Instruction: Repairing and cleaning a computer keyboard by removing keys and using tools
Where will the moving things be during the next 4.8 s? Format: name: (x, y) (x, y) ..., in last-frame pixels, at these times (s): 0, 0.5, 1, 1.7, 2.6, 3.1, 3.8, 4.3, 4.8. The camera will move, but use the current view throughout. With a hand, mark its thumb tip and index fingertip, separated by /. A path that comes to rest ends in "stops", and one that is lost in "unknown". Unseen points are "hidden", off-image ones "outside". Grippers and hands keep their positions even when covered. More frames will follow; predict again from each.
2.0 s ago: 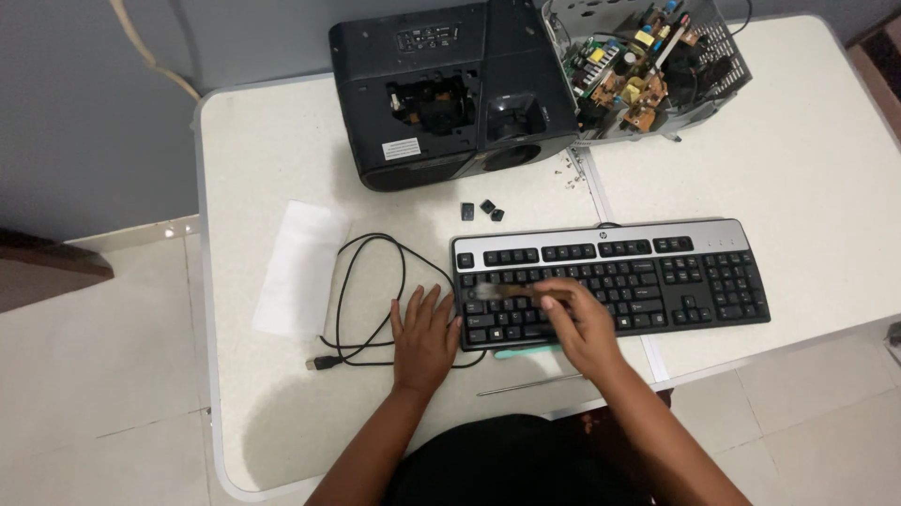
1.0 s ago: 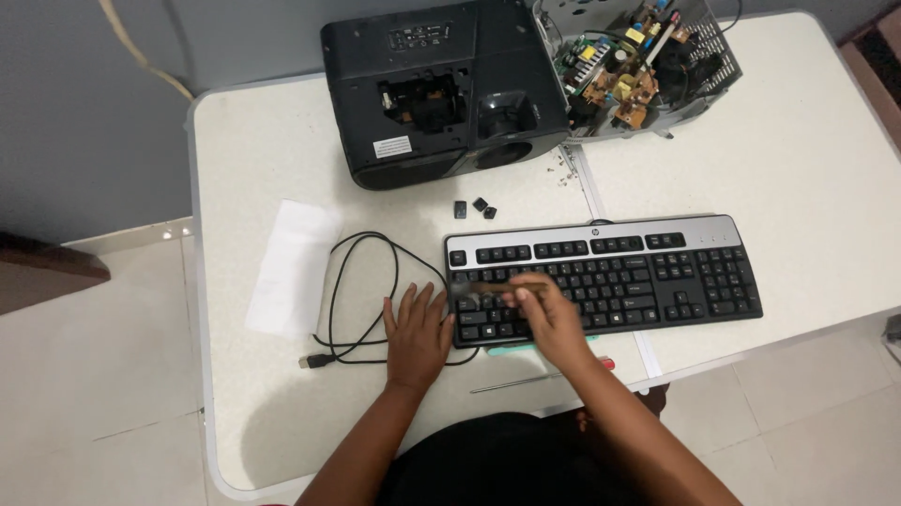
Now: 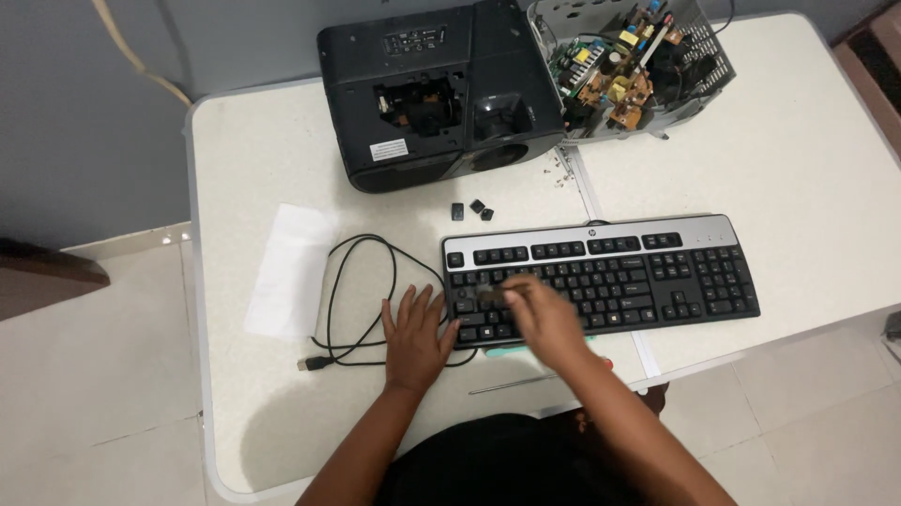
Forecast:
wooden-handled brush: (497, 292) (483, 292) (466, 300) (517, 288) (490, 289) (503, 286) (485, 309) (483, 294) (502, 291)
right hand: (510, 298)/(506, 290) (497, 290)/(488, 284) (491, 305)/(481, 293) (534, 296)/(526, 285) (521, 288)/(509, 280) (533, 285)/(526, 277) (507, 324)/(498, 312) (500, 300)/(490, 287) (521, 301)/(514, 289)

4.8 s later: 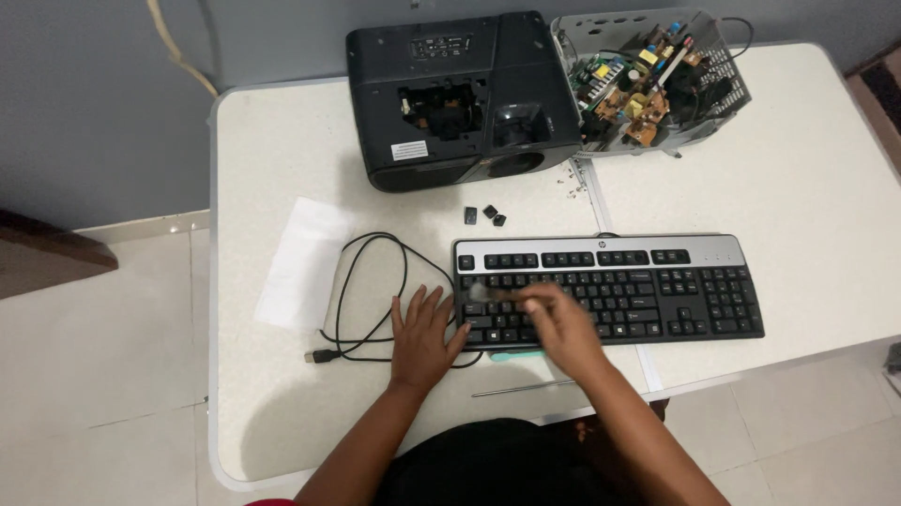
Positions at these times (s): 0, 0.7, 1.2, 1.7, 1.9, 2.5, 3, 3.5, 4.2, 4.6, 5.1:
wooden-handled brush: (511, 295) (530, 296) (523, 302) (553, 284) (556, 300) (555, 304) (529, 304) (504, 305) (529, 297) (527, 301) (533, 304)
left hand: (469, 323)/(452, 299) (468, 324)/(461, 289) (468, 324)/(465, 286) (468, 325)/(465, 287) (474, 319)/(474, 283) (479, 317)/(476, 281) (448, 301)/(448, 273) stops
right hand: (530, 306)/(523, 295) (550, 306)/(545, 298) (546, 308)/(538, 303) (588, 291)/(577, 284) (590, 306)/(578, 300) (586, 310)/(576, 304) (555, 312)/(551, 304) (533, 310)/(524, 303) (559, 304)/(552, 295) (554, 305)/(546, 297) (556, 311)/(549, 303)

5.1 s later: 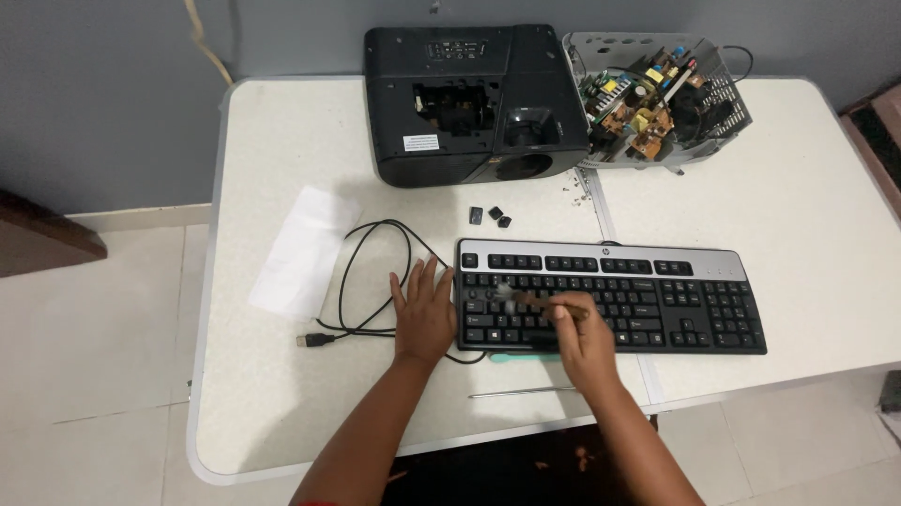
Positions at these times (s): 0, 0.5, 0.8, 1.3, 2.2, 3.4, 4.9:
wooden-handled brush: (539, 301) (522, 304) (530, 298) (531, 305) (509, 307) (443, 388) (460, 380)
wide black keycap: (476, 215) (476, 215) (476, 215) (476, 215) (476, 215) (478, 218) (499, 353)
left hand: (445, 299)/(451, 270) (445, 299)/(452, 271) (445, 299)/(450, 272) (446, 299)/(452, 270) (448, 300)/(453, 271) (479, 227)/(474, 202) (488, 358)/(505, 333)
right hand: (562, 308)/(555, 301) (548, 311)/(540, 304) (560, 305)/(551, 297) (552, 317)/(546, 309) (541, 312)/(530, 306) (471, 426)/(458, 409) (543, 373)/(544, 367)

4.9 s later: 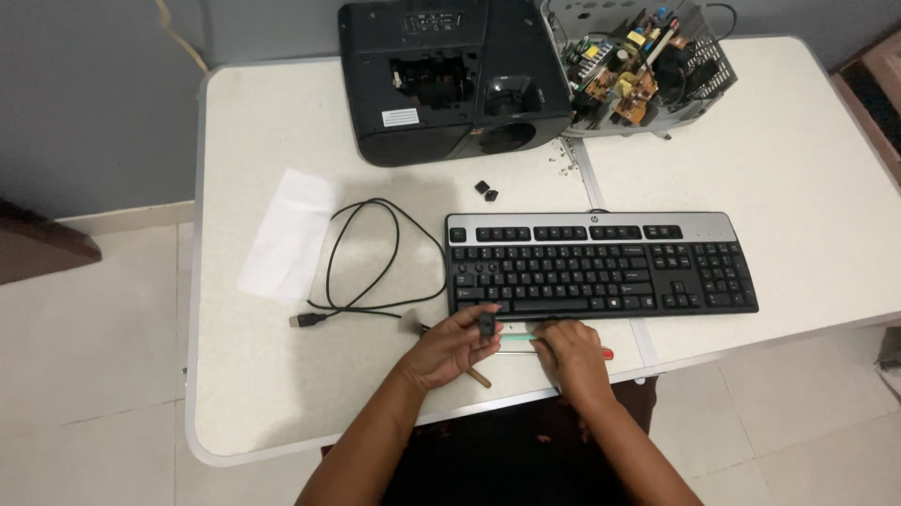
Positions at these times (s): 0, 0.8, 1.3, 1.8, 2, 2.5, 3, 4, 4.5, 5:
mint green toothbrush: (538, 337) (531, 351) (538, 340) (542, 341) (542, 333) (543, 336) (554, 328) (543, 336) (544, 338) (558, 329)
wide black keycap: (487, 325) (488, 322) (490, 328) (490, 322) (503, 309) stops
left hand: (478, 331)/(494, 306) (482, 333)/(496, 309) (483, 338)/(497, 313) (485, 334)/(497, 309) (498, 317)/(510, 294) stops
right hand: (534, 344)/(535, 338) (552, 361)/(542, 344) (554, 360)/(546, 342) (557, 358)/(547, 348) (558, 352)/(549, 340) (557, 350)/(548, 341) (564, 350)/(554, 340) (556, 351)/(547, 341) (558, 352)/(554, 339) (566, 347)/(561, 333)

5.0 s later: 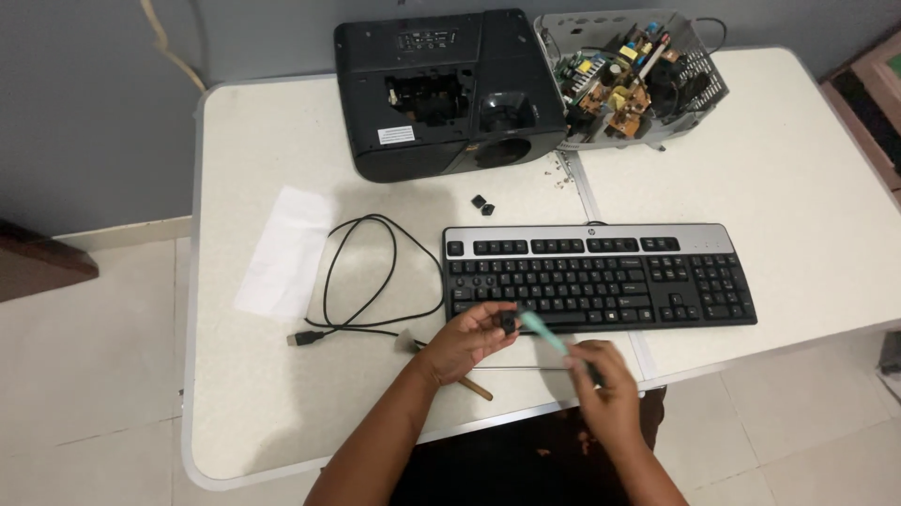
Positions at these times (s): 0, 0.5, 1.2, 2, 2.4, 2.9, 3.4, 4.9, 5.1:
mint green toothbrush: (559, 346) (565, 352) (506, 360) (499, 350) stops
wide black keycap: (508, 322) (517, 312) (458, 279) (466, 267) (470, 272) (467, 271) (468, 272) stops
left hand: (502, 335)/(515, 308) (517, 328)/(517, 301) (463, 290)/(454, 266) (465, 270)/(458, 253) (467, 274)/(460, 255) (461, 273)/(460, 258) stops
right hand: (567, 363)/(562, 349) (572, 366)/(567, 356) (518, 362)/(514, 344) (471, 279)/(465, 255) (477, 280)/(466, 259) (475, 282)/(471, 263) (475, 282)/(471, 265) (477, 283)/(476, 269) (479, 287)/(481, 273)

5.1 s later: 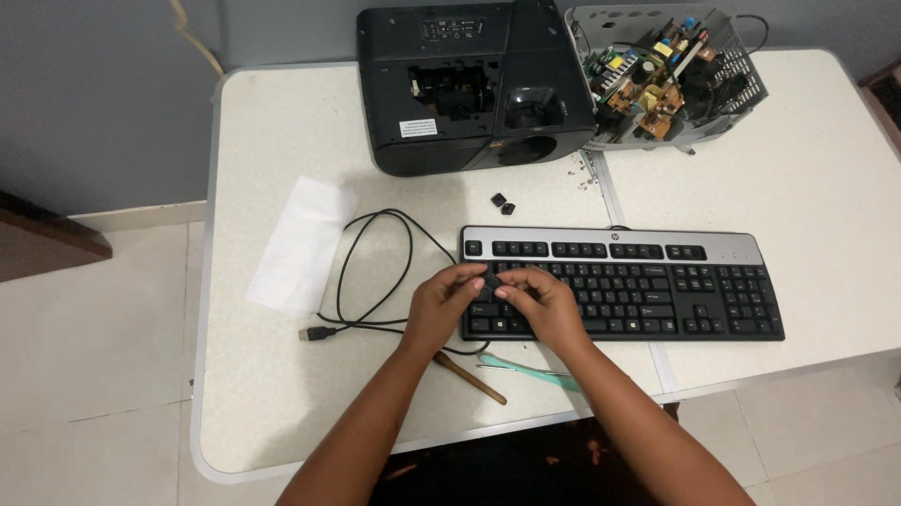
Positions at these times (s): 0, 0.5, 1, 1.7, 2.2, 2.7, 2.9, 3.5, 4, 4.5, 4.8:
mint green toothbrush: (535, 374) (535, 374) (535, 374) (535, 374) (535, 374) (535, 374) (535, 374) (535, 374) (563, 390) (568, 363) (562, 351)
left hand: (480, 282)/(483, 266) (493, 288)/(489, 270) (495, 279)/(483, 233) (471, 282)/(468, 274) (470, 284)/(471, 276) (474, 285)/(470, 278) (473, 284)/(470, 280) (470, 282)/(465, 276) (481, 296)/(485, 280) (487, 212)/(506, 192) (499, 206)/(504, 197)
right hand: (498, 292)/(499, 278) (507, 294)/(522, 272) (502, 289)/(502, 270) (487, 289)/(484, 273) (484, 290)/(479, 275) (489, 304)/(479, 291) (492, 305)/(481, 291) (538, 313)/(522, 294) (563, 388)/(560, 367) (551, 381)/(551, 362) (551, 380)/(551, 360)

